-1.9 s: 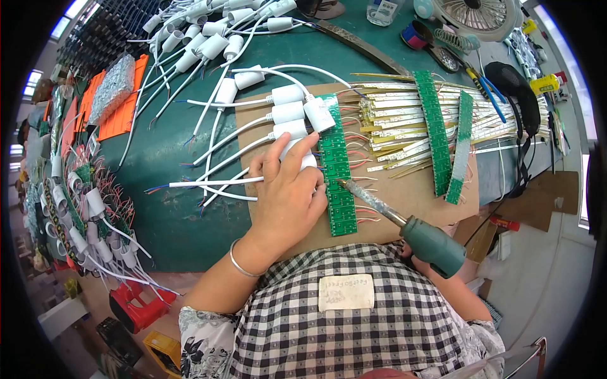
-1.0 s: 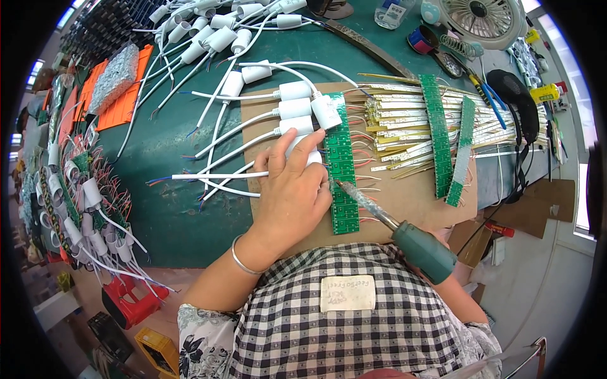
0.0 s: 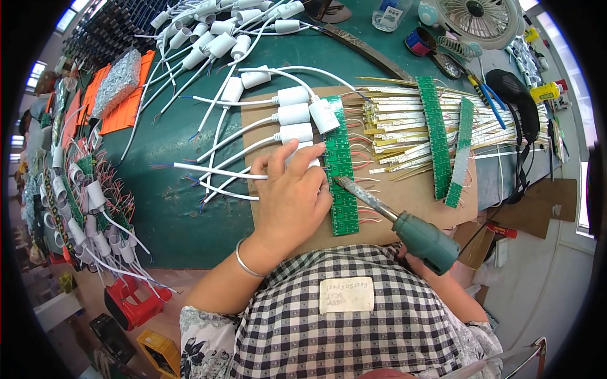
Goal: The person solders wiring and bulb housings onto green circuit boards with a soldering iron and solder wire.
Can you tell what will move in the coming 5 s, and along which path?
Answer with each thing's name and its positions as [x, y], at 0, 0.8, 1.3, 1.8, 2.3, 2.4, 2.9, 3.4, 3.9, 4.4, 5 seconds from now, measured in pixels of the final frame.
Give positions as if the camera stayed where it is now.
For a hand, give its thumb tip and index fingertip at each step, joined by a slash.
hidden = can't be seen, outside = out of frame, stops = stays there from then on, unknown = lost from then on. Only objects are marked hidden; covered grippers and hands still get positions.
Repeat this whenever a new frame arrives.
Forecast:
green soldering gun: [419, 238] [415, 236] [428, 236] [430, 230] [452, 207] [452, 206] [455, 215] [450, 213] [364, 204] [373, 187] [371, 179]
white bulb housing with cable: [232, 91] [232, 91] [232, 91] [232, 91] [232, 91] [232, 91] [196, 73] [302, 221] [336, 236] [328, 236] [311, 226]
left hand: [319, 187]/[317, 186] [322, 186]/[320, 181] [321, 186]/[320, 182] [319, 182]/[317, 179] [299, 181]/[286, 147] [260, 127]/[245, 110] [202, 67]/[193, 69] [306, 220]/[303, 202] [342, 235]/[344, 221] [340, 233]/[339, 227] [323, 226]/[322, 221]
right hand: [398, 252]/[397, 238] [398, 249]/[395, 236] [404, 248]/[404, 236] [410, 242]/[407, 229] [433, 230]/[439, 200] [433, 230]/[437, 201] [435, 236]/[437, 208] [425, 237]/[420, 207] [352, 239]/[356, 212] [352, 227]/[353, 213] [347, 221]/[347, 207]

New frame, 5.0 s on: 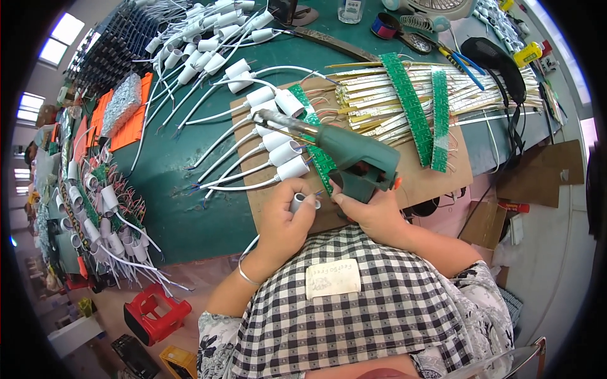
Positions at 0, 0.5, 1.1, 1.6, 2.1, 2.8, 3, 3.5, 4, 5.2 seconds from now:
green soldering gun: [353, 155] [407, 145] [422, 233] [418, 232] [417, 232] [420, 233] [417, 232] [413, 230] [423, 224] [429, 210]
white bulb housing with cable: [300, 202] [300, 178] [304, 174] [305, 174] [305, 173] [305, 174] [305, 174] [305, 174] [304, 173] [290, 165]
left hand: [313, 203]/[312, 200] [303, 181]/[302, 178] [310, 176]/[308, 176] unknown
right hand: [336, 196]/[335, 185] [379, 172]/[379, 162] [405, 237]/[400, 217] [402, 244]/[399, 223] [406, 240]/[398, 224] [400, 234]/[395, 219] [399, 235]/[395, 218] [395, 241]/[395, 221] [400, 227]/[398, 212] [410, 221]/[406, 211]

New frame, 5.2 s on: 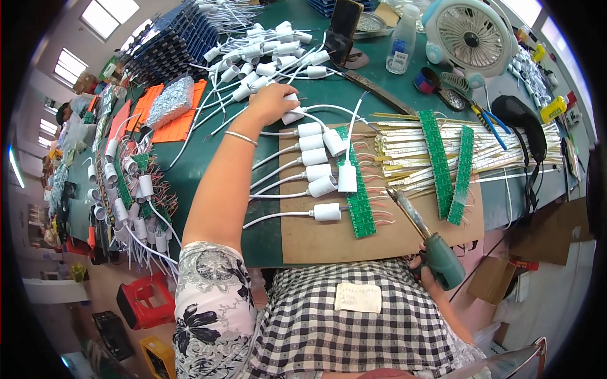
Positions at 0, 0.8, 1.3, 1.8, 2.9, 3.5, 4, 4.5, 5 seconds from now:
green soldering gun: [439, 256] [436, 255] [435, 263] [432, 270] [424, 276] [421, 273] [423, 274] [422, 274] [432, 271]
white bulb housing with cable: [290, 99] [309, 164] [325, 223] [333, 220] stops
left hand: [294, 106]/[289, 96] [327, 254]/[330, 243] [336, 233]/[336, 229] [338, 219]/[335, 218] stops
right hand: [420, 263]/[418, 254] [417, 267]/[418, 253] [418, 273]/[420, 257] [411, 282]/[414, 264] [417, 272]/[410, 258] [406, 276]/[407, 261] [418, 271]/[407, 264] [422, 270]/[414, 260] [409, 278]/[412, 261]

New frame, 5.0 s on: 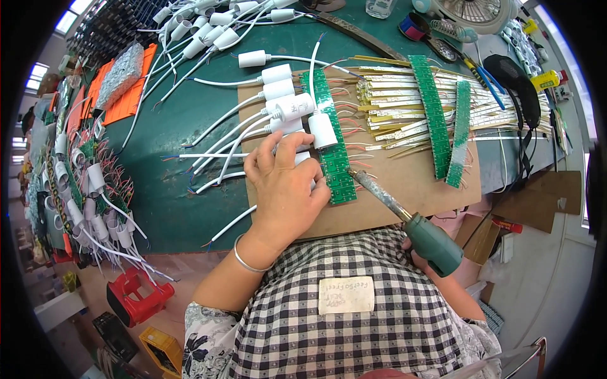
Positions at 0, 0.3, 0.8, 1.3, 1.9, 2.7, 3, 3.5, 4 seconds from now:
green soldering gun: [426, 239] [428, 237] [427, 235] [428, 223] [436, 217] [430, 229] stops
white bulb housing with cable: [312, 184] [313, 185] [312, 187] [318, 161] stops
white bulb housing with cable: [251, 59] [251, 59] [251, 59] [251, 59] [110, 63] [266, 194] [292, 213] [300, 189] [312, 217]
left hand: [316, 183]/[312, 184] [319, 184]/[312, 184] [318, 184]/[311, 183] [252, 75]/[246, 42] [109, 65]/[95, 40] [315, 223]/[314, 216] [305, 218]/[307, 212] [317, 200]/[318, 195] [317, 226]/[323, 201]
right hand: [402, 247]/[403, 228] [401, 244]/[403, 230] [399, 237]/[400, 225] [408, 231]/[408, 223] [417, 232]/[412, 207] [407, 240]/[406, 227] stops

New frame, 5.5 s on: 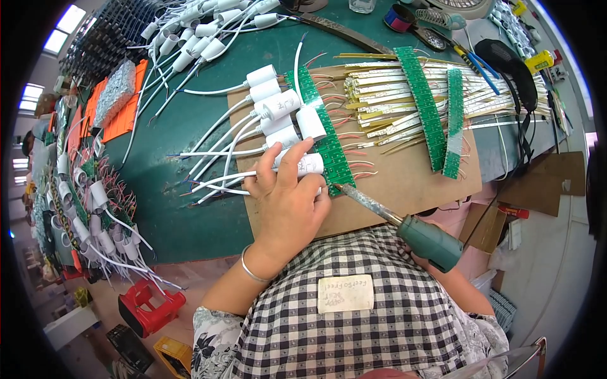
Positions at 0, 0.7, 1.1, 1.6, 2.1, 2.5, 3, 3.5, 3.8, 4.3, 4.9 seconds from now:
green soldering gun: [424, 238] [419, 242] [419, 240] [433, 239] [431, 235] [432, 231] [439, 221] [458, 213] [465, 209] [458, 193] [442, 185]
green circuit board strip with wired bulb housings: [327, 136] [327, 136] [327, 136] [327, 136] [327, 136] [327, 136] [327, 136] [326, 129] [292, 149] [38, 189] [31, 231]
white bulb housing with cable: [310, 123] [310, 123] [310, 123] [310, 123] [310, 123] [310, 123] [310, 123] [311, 118] [284, 132] hidden hidden
white bulb housing with cable: [289, 164] [289, 164] [289, 164] [289, 164] [289, 164] [289, 164] [289, 164] [292, 154] [260, 176] hidden hidden
white bulb housing with cable: [309, 164] [309, 164] [309, 164] [309, 164] [309, 164] [309, 164] [309, 164] [303, 165] [278, 186] hidden hidden
white bulb housing with cable: [317, 191] [318, 191] [319, 190] [318, 190] [318, 190] [318, 191] [304, 194] [306, 186] [277, 213] hidden hidden
right hand: [402, 252]/[410, 225] [404, 249]/[409, 231] [404, 243]/[401, 230] [408, 247]/[409, 221] [403, 240]/[408, 222] [406, 239]/[408, 227] [421, 232]/[416, 220] [441, 231]/[438, 203] [445, 221]/[445, 197] [445, 211]/[443, 185] [423, 206]/[421, 175]

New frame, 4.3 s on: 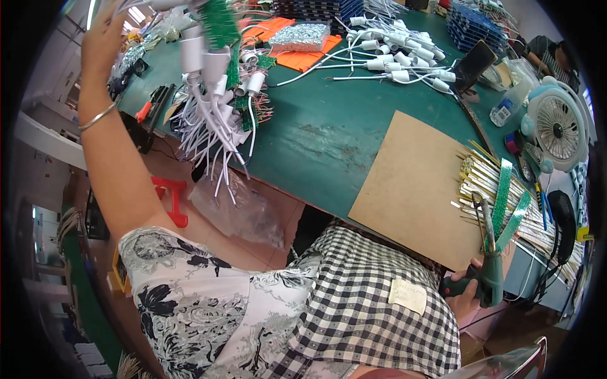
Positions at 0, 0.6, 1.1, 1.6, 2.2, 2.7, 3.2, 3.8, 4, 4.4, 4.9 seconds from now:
green soldering gun: [489, 272] [484, 258] [482, 266] [480, 272] [476, 273] [479, 272] [499, 269] [526, 289] [526, 284] [525, 259] [526, 260]
green circuit board strip with wired bulb housings: [219, 23] [144, 46] [245, 47] [260, 54] [225, 53] stops
left hand: [120, 18]/[121, 6] [96, 47]/[99, 54] [194, 53]/[198, 45] [233, 55]/[227, 38] [184, 81]/[198, 81] [181, 86]/[190, 82] [259, 323]/[233, 344] outside outside [355, 375]/outside [344, 371]/[353, 378]
right hand: [476, 278]/[482, 262] [467, 264]/[473, 247] [467, 272]/[473, 256] [462, 279]/[469, 262] [458, 278]/[464, 261] [460, 277]/[466, 261] [486, 273]/[490, 256] [519, 288]/[524, 275] [520, 282]/[522, 271] [522, 260]/[521, 247] [525, 260]/[522, 246]

